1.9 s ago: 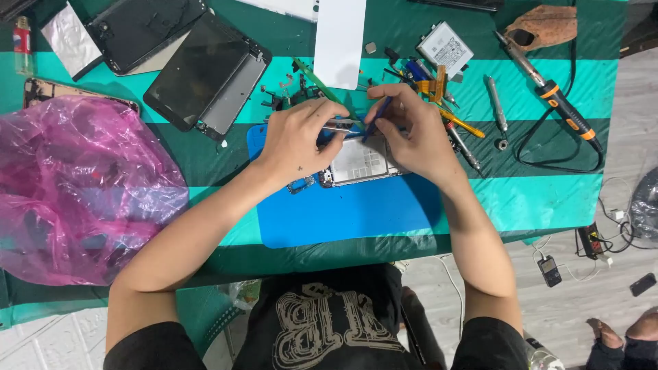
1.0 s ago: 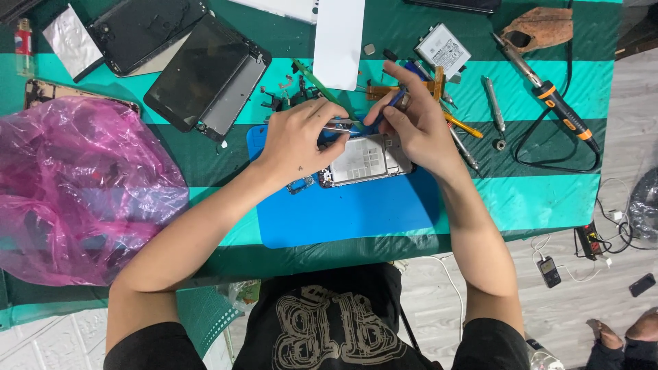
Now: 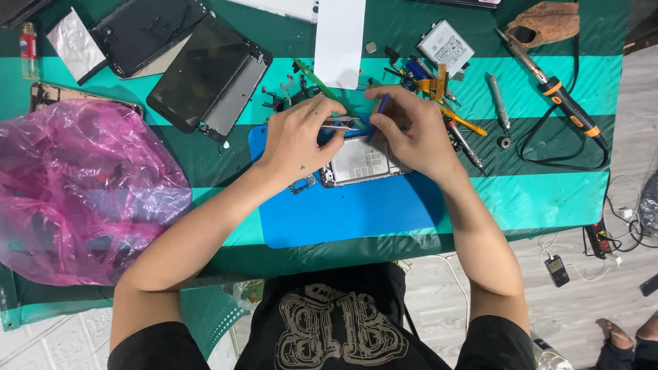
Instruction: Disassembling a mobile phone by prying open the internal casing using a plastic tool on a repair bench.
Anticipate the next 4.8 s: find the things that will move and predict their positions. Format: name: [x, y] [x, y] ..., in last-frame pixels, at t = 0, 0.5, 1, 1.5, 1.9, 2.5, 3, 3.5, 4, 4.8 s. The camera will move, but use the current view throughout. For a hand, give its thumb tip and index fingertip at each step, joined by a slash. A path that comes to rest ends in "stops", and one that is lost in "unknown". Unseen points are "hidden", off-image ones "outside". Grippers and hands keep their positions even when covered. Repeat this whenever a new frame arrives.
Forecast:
metal tweezers: [334, 123] [332, 127] [336, 125] [328, 139] [328, 141] [330, 140] stops
left hand: [344, 126]/[342, 114] [346, 129]/[344, 118] [349, 134]/[345, 118] [346, 134]/[334, 140] [345, 132]/[333, 142] [348, 135]/[332, 142] [348, 132]/[332, 141] stops
right hand: [373, 115]/[366, 96] [366, 121]/[359, 101] [362, 131]/[357, 105] [363, 128]/[364, 115] [362, 125]/[363, 115] [364, 125]/[367, 116] [361, 130]/[367, 121] [364, 123]/[368, 114] [365, 122]/[369, 113] [374, 113]/[365, 87]

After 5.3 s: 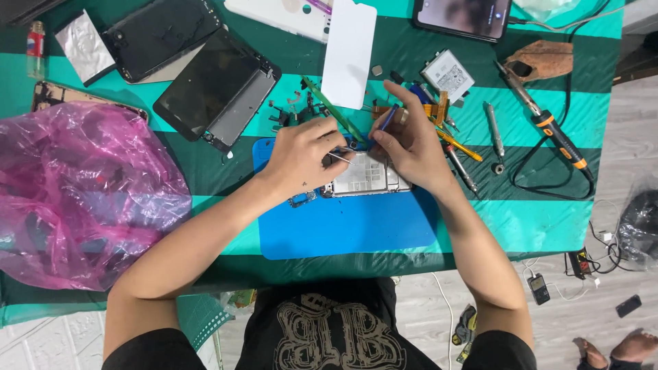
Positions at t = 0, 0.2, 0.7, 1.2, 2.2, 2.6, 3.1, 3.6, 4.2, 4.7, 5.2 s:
blue plastic pry tool: [383, 126] [381, 124] [378, 132] stops
right hand: [380, 132]/[386, 84] [382, 126]/[376, 97] [376, 134]/[374, 101] [376, 137]/[369, 105] [371, 138]/[368, 115] [370, 141]/[369, 121] [373, 138]/[371, 114] [370, 142]/[368, 119] [374, 136]/[375, 112] [371, 141]/[371, 115] [374, 142]/[374, 114]

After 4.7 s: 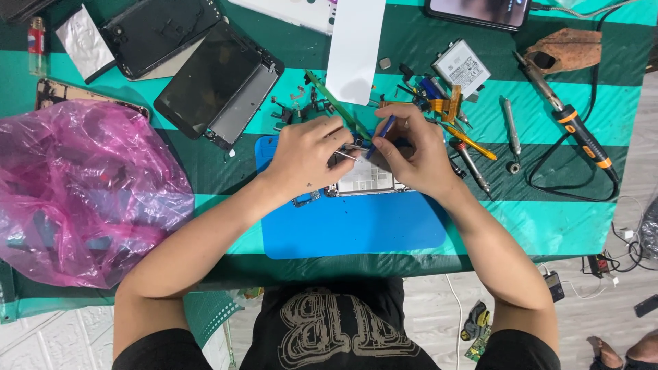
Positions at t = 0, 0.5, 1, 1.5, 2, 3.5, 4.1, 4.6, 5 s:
right hand: [377, 140]/[377, 112] [380, 140]/[380, 111] [388, 135]/[384, 104] [375, 141]/[377, 108] [378, 140]/[373, 124] [380, 130]/[372, 126] [382, 138]/[382, 99] [375, 142]/[373, 110] [374, 145]/[372, 112]

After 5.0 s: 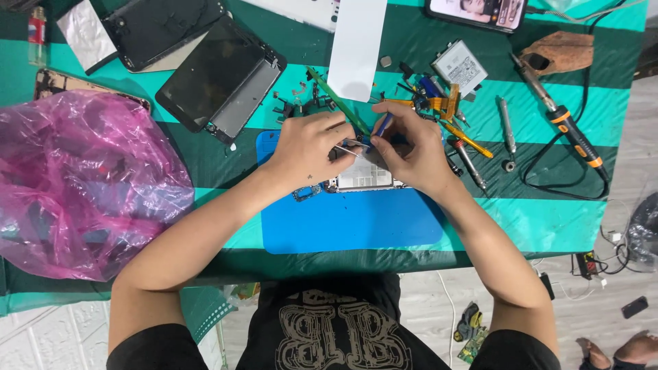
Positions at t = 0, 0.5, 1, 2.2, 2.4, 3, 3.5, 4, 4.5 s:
right hand: [375, 141]/[374, 108] [383, 134]/[385, 96] [379, 137]/[378, 101] [383, 132]/[387, 91] [382, 135]/[383, 98] [375, 138]/[375, 110] [374, 139]/[372, 116] [379, 137]/[379, 111] [377, 143]/[374, 120]

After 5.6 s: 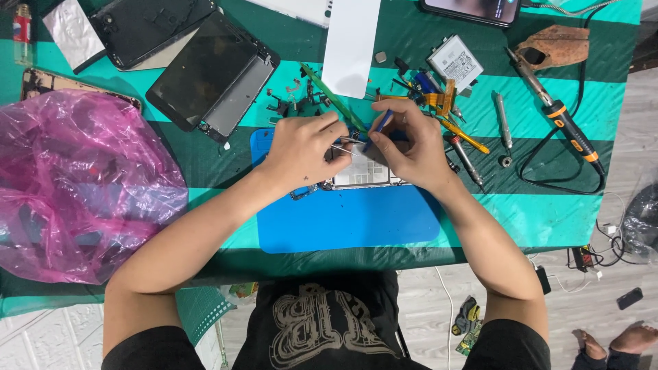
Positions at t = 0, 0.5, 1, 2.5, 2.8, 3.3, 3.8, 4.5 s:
blue plastic pry tool: [377, 131] [378, 130] [379, 130] [380, 128] [378, 132] [385, 123] [384, 122] [394, 130]
left hand: [348, 141]/[341, 139] [348, 142]/[342, 139] [347, 141]/[342, 139] [351, 143]/[343, 138] [359, 147]/[346, 133] [357, 143]/[347, 130] [357, 143]/[347, 132] [356, 139]/[353, 127]
right hand: [374, 135]/[373, 107] [374, 135]/[373, 105] [376, 135]/[374, 105] [378, 132]/[376, 103] [382, 129]/[374, 109] [385, 130]/[383, 100] [380, 131]/[388, 93] [384, 133]/[399, 130]

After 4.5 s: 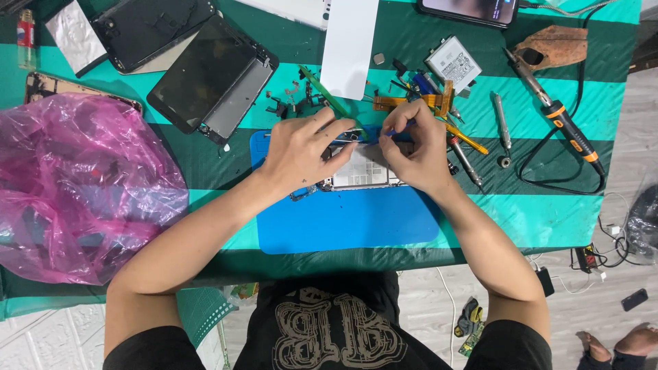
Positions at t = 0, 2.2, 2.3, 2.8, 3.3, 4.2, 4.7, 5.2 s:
blue plastic pry tool: [393, 131] [425, 142] [425, 142] [415, 136] [385, 131] [369, 145] stops

